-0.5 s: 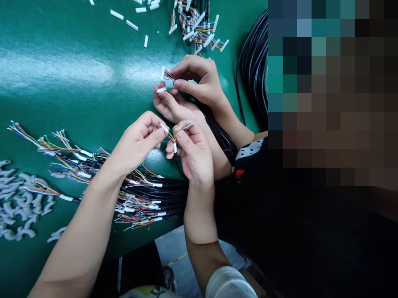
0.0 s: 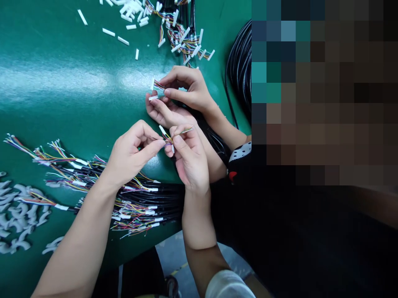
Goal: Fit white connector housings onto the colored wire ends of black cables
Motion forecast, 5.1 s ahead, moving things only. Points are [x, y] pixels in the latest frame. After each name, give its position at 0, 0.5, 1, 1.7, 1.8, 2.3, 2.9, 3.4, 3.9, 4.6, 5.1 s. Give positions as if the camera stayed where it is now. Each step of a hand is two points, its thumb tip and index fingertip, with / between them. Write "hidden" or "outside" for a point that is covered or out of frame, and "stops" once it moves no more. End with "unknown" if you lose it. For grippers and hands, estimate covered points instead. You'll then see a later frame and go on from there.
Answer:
left hand: [166, 141]/[155, 143] [161, 135]/[157, 138] [167, 149]/[164, 151] [170, 140]/[163, 138] [170, 142]/[162, 141] [168, 139]/[161, 141] [164, 141]/[161, 142] [159, 136]/[161, 131] [163, 140]/[164, 137] [162, 143]/[163, 139] [160, 144]/[162, 138]
right hand: [174, 130]/[175, 138] [163, 140]/[162, 143] [178, 134]/[175, 137] [194, 90]/[169, 116] [187, 65]/[166, 93] [166, 88]/[176, 80] [165, 140]/[164, 142] [160, 146]/[160, 148] [170, 143]/[166, 145] [167, 142]/[162, 146] [165, 143]/[162, 147]

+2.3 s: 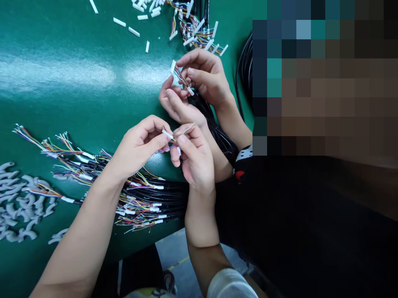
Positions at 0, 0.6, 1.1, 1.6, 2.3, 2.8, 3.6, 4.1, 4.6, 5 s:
black cable with colored wires and white connector: [178, 150] [176, 138] [175, 142] [177, 143] [177, 147] [175, 148] [172, 132] [168, 133] [172, 143] [173, 140]
left hand: [178, 136]/[170, 137] [173, 138]/[169, 139] [168, 133]/[170, 127] [172, 136]/[173, 133] [171, 139]/[172, 135] [170, 141]/[171, 135] [166, 133]/[165, 123] [162, 129]/[158, 122] [157, 125]/[157, 119] [159, 128]/[157, 119]
right hand: [176, 83]/[187, 74] [173, 136]/[172, 139] [168, 142]/[168, 144] [178, 140]/[175, 142] [176, 139]/[171, 142] [173, 139]/[171, 144] unknown

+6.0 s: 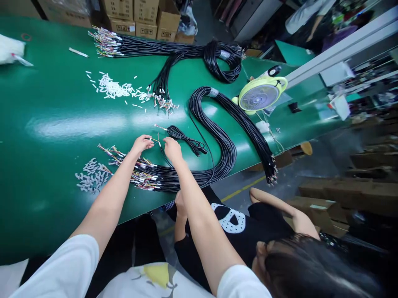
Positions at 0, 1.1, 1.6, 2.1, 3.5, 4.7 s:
black cable with colored wires and white connector: [160, 144] [154, 151] stops
large pile of white connector housings: [113, 88] [113, 88] [113, 88] [113, 88] [113, 88] [140, 127]
left hand: [153, 141]/[152, 139] [79, 240]/[81, 234] [116, 222]/[121, 216] [117, 198]/[121, 191] [91, 193]/[88, 183] [135, 110]/[137, 105]
right hand: [167, 144]/[162, 139] [140, 223]/[135, 220] unknown

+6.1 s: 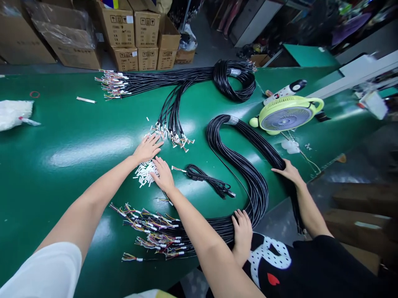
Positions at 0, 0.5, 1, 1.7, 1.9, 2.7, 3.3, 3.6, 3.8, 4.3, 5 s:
black cable with colored wires and white connector: [170, 203] hidden hidden hidden hidden [183, 211] [180, 199] [175, 201] [175, 201] [176, 201] [176, 198]
small handful of white connector housings: hidden hidden [144, 126] [139, 142] [129, 142] [133, 147] stops
left hand: [160, 150]/[163, 143] [163, 143]/[167, 137] [152, 136]/[154, 128] [140, 146]/[141, 137] [136, 153]/[135, 143] [177, 207]/[175, 201] [171, 200]/[172, 193] [167, 197]/[168, 193] [166, 196]/[166, 193] [166, 194]/[169, 195] [169, 199]/[167, 196]
right hand: [151, 171]/[153, 161] [163, 172]/[161, 165] [163, 172]/[159, 168] [161, 171]/[158, 167] [173, 182]/[168, 176] [186, 220]/[185, 221] [182, 210]/[182, 213] [189, 210]/[188, 206] [198, 208]/[196, 204] [196, 210]/[193, 207] [200, 210]/[196, 207]

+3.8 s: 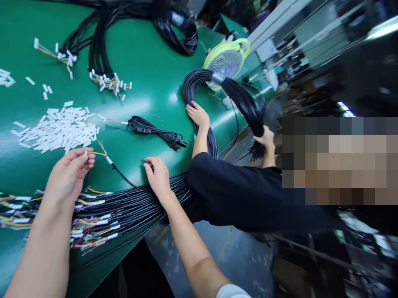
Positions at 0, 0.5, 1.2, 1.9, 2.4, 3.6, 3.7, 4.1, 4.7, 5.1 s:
black cable with colored wires and white connector: [109, 161] [110, 160] [110, 154] [112, 155] [111, 155] [113, 159] [117, 157] [137, 147] [126, 149] [121, 151]
left hand: [90, 154]/[90, 150] [90, 152]/[92, 149] [96, 157]/[90, 153] [95, 155]/[91, 154] [89, 151]/[93, 154] [94, 158]/[99, 151] [100, 157]/[103, 149] stops
right hand: [145, 164]/[143, 162] [144, 168]/[141, 166] [148, 166]/[144, 165] [146, 166]/[142, 166] [146, 166]/[143, 166] [114, 162]/[110, 162] [120, 160]/[117, 160] [131, 151]/[135, 150] [130, 159]/[130, 155] [128, 158]/[130, 154]

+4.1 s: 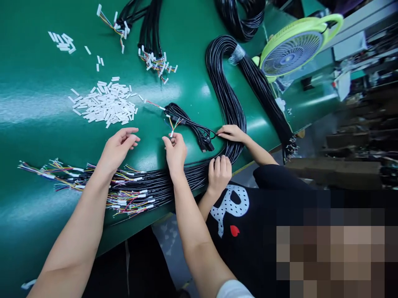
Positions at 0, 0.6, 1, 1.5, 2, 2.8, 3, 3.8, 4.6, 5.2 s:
black cable with colored wires and white connector: [172, 135] [161, 136] [159, 137] [147, 144] [169, 148] [189, 148] [189, 148] [189, 148] [189, 148] [159, 165]
left hand: [136, 136]/[138, 131] [138, 136]/[139, 131] [138, 137]/[139, 131] [132, 131]/[131, 131] [138, 134]/[137, 135] [139, 140]/[135, 135] [175, 146]/[168, 125] [155, 135]/[155, 128] [152, 148]/[152, 146] [148, 162]/[148, 151]
right hand: [163, 137]/[166, 137] [159, 145]/[160, 141] [159, 144]/[161, 140] [153, 148]/[150, 149] [161, 157]/[164, 149] unknown

